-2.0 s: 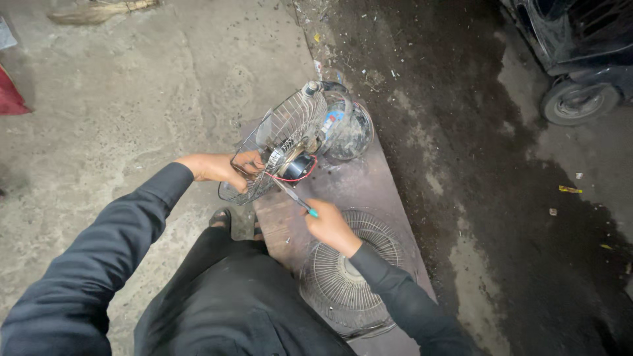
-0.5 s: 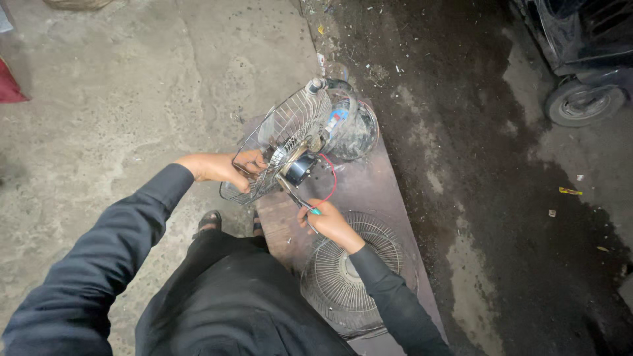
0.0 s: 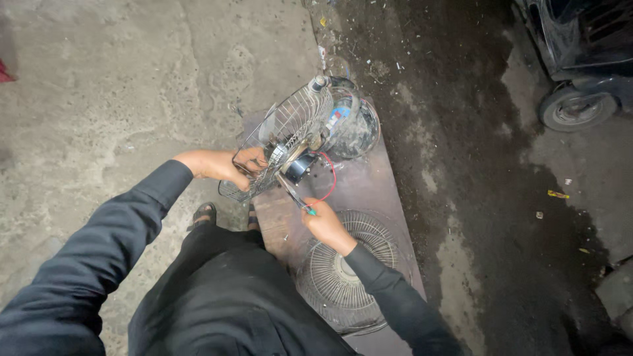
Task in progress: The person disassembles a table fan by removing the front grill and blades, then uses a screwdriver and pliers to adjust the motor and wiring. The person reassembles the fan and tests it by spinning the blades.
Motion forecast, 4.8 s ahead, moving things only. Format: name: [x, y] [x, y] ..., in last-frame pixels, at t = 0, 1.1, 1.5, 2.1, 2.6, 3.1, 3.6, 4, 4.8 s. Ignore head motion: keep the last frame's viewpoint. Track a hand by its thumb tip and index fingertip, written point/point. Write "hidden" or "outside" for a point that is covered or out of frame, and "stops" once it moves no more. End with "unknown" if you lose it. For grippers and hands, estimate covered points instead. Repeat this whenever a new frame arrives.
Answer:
right hand: [303, 216]/[302, 216] [318, 211]/[315, 195] [314, 217]/[313, 200] [315, 217]/[315, 203] [316, 219]/[315, 206] [315, 214]/[312, 214] [324, 221]/[315, 214] [315, 220]/[305, 219] [317, 222]/[313, 210]

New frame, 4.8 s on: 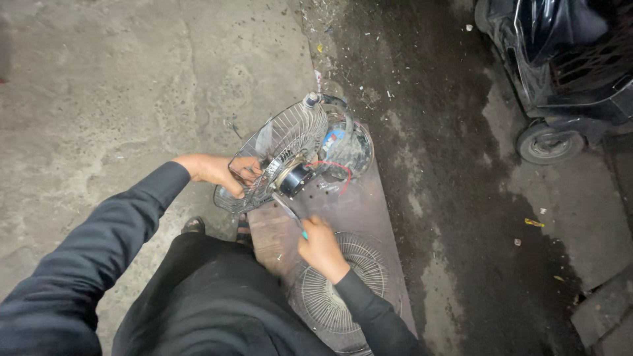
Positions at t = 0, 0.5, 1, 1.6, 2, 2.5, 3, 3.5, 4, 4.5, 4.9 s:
long-nose pliers with green handle: [291, 214] [296, 198] [296, 197] [297, 199] [294, 208] [295, 193] [291, 197] [290, 198] [289, 203] [285, 203] [287, 207]
right hand: [305, 237]/[302, 225] [310, 222]/[310, 198] [308, 222]/[307, 210] [301, 222]/[297, 216] [307, 231]/[293, 228] [309, 222]/[310, 211] [305, 223]/[304, 214] [303, 226]/[303, 215] [300, 223]/[299, 217] [295, 225]/[297, 220] [296, 225]/[295, 228]

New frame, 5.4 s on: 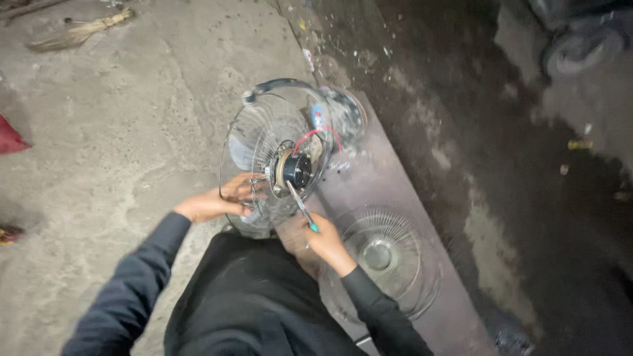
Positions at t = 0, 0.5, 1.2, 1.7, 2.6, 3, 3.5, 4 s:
table fan with wire cage and pale blades: [282, 150] [283, 163] [283, 163] [278, 161] [280, 161] [272, 160] [274, 161] [278, 162]
long-nose pliers with green handle: [302, 207] [296, 232] [299, 224] [298, 205] [281, 222] [285, 206] [273, 219] [281, 226]
left hand: [250, 215]/[267, 174] [245, 215]/[256, 191] [250, 217]/[265, 194] [244, 211]/[256, 187] [239, 214]/[253, 188] [229, 210]/[244, 186] [225, 209]/[237, 189] [234, 211]/[248, 187]
right hand: [309, 231]/[301, 222] [300, 254]/[303, 239] [307, 245]/[307, 229] [311, 227]/[307, 212] [279, 255]/[287, 235] [305, 221]/[301, 209] [282, 251]/[284, 234] [282, 253]/[289, 237]

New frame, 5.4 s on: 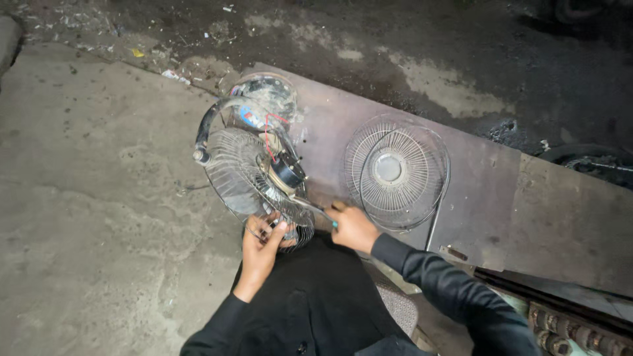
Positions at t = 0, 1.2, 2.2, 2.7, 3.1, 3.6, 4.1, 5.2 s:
table fan with wire cage and pale blades: [257, 166] [245, 146] [272, 152] [283, 163] [260, 153] [256, 166] [256, 154] [258, 147]
long-nose pliers with green handle: [314, 209] [300, 187] [328, 186] [305, 103] [257, 66] [277, 71] [314, 89] [390, 189]
left hand: [281, 226]/[269, 230] [289, 200]/[265, 173] [314, 172]/[306, 187] [267, 78]/[276, 84] [203, 67]/[222, 70] [214, 109]/[234, 104] [272, 201]/[250, 173] [305, 219]/[308, 210]
right hand: [335, 227]/[325, 211] [290, 183]/[296, 174] [311, 212]/[330, 200] [315, 135]/[324, 124] [282, 95]/[279, 77] [281, 105]/[305, 86] [304, 125]/[337, 124] [392, 203]/[393, 216]

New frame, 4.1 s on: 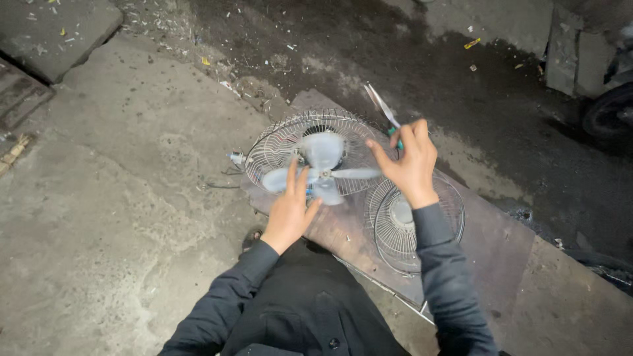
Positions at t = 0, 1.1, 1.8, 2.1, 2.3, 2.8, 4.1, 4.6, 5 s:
long-nose pliers with green handle: [387, 115] [421, 224] [402, 248] [401, 252] [400, 254] [394, 254] stops
left hand: [316, 203]/[303, 174] [340, 228]/[343, 221] [335, 215]/[338, 195] [318, 194]/[324, 172] [328, 209]/[325, 194] [326, 197]/[326, 188] [310, 205]/[308, 202] [309, 195]/[306, 192] [332, 220]/[337, 211]
right hand: [369, 142]/[398, 147] [420, 237]/[419, 250] [403, 257]/[402, 272] [401, 263]/[398, 277] [399, 264]/[395, 279] [397, 266]/[395, 282] [396, 263]/[396, 278] stops

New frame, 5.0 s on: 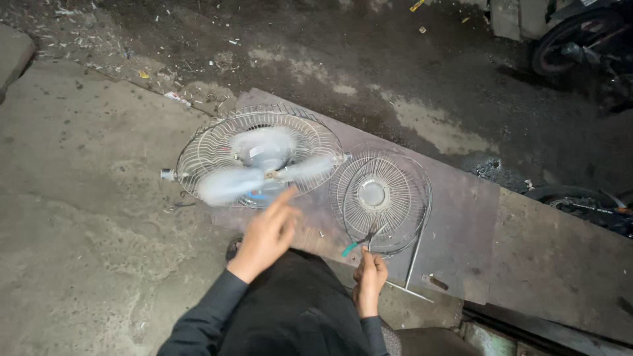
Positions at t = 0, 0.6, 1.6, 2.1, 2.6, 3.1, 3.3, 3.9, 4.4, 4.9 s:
left hand: [291, 227]/[294, 217] [299, 219]/[293, 198] [300, 227]/[314, 208] [283, 219]/[283, 188] [283, 203]/[283, 180] [276, 200]/[269, 175] [304, 242]/[299, 209] [308, 246]/[296, 205] [312, 263]/[316, 259] [270, 193]/[262, 174]

